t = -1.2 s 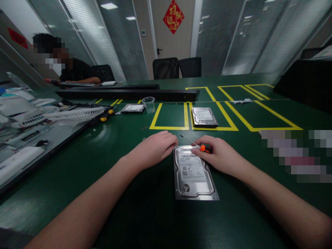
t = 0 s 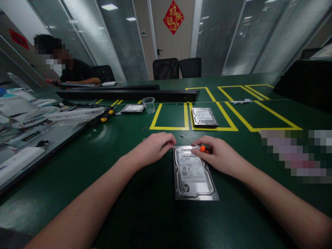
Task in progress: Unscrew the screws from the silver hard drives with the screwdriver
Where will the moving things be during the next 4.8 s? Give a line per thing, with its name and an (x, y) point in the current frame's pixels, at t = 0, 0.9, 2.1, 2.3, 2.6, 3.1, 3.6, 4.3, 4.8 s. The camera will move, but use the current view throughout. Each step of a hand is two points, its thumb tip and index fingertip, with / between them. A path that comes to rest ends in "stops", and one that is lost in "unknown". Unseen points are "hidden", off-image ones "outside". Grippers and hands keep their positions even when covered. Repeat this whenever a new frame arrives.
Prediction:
orange and black screwdriver: (202, 148) (207, 125) (187, 121) (186, 123) (186, 124) (185, 123) (183, 122) (174, 119) (175, 119)
left hand: (172, 146)/(174, 147) (177, 168)/(174, 150) (179, 163)/(176, 149) stops
right hand: (192, 150)/(191, 149) (208, 133)/(210, 127) (183, 126)/(191, 102) (183, 127)/(189, 103) (183, 128)/(189, 104) (183, 128)/(188, 104) (179, 126)/(185, 103) (173, 97)/(170, 110) (174, 98)/(171, 113)

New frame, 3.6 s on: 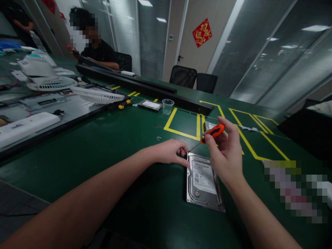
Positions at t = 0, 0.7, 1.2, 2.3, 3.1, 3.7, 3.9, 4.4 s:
orange and black screwdriver: (210, 134) (204, 129) (205, 130) (206, 129) (205, 130) (206, 130) (206, 131) (205, 134)
right hand: (206, 137)/(217, 118) (211, 111)/(202, 120) (211, 111)/(203, 123) (214, 110)/(203, 122) (211, 112)/(208, 123) (212, 112)/(209, 122) (207, 112)/(210, 121) (205, 113)/(211, 123)

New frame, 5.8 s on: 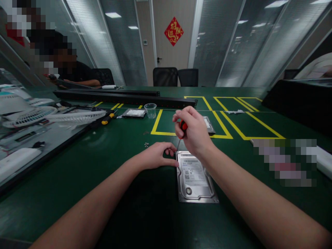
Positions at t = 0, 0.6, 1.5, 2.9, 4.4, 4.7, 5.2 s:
right hand: (176, 110)/(184, 118) (176, 114)/(181, 120) (184, 104)/(179, 119) (183, 107)/(177, 121) (177, 113)/(181, 119) (182, 107)/(177, 123) (180, 108)/(181, 119)

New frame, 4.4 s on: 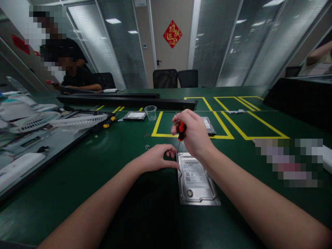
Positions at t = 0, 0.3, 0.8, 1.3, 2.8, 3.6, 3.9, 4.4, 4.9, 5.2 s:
orange and black screwdriver: (181, 132) (182, 128) (182, 129) (181, 132) (183, 127) (181, 131) (182, 128) (185, 133) (191, 137) (193, 137)
right hand: (176, 115)/(180, 121) (181, 110)/(176, 125) (179, 110)/(180, 121) (173, 116)/(184, 120) (183, 110)/(177, 123) (173, 113)/(180, 121) (182, 109)/(174, 123) (191, 112)/(183, 130) (183, 133)/(187, 139) (184, 134)/(188, 140)

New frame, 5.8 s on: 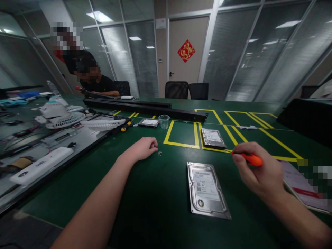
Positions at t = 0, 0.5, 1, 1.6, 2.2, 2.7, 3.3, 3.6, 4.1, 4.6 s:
orange and black screwdriver: (247, 158) (246, 165) (223, 177) (221, 177) (224, 170) (224, 171) (225, 172) (225, 172) (225, 172) (242, 160)
left hand: (158, 150)/(157, 149) (159, 152)/(157, 153) (203, 163)/(200, 160) (201, 164)/(204, 155) (185, 153)/(186, 148) (184, 153)/(185, 148) (184, 153)/(185, 148) (184, 153)/(185, 148) (185, 153)/(185, 148) (190, 165)/(188, 151)
right hand: (232, 155)/(235, 154) (233, 162)/(236, 162) (212, 171)/(208, 166) (217, 172)/(208, 165) (222, 170)/(211, 167) (222, 169)/(211, 166) (224, 170)/(211, 167) (223, 171)/(211, 167) (223, 171)/(210, 167) (226, 157)/(225, 157)

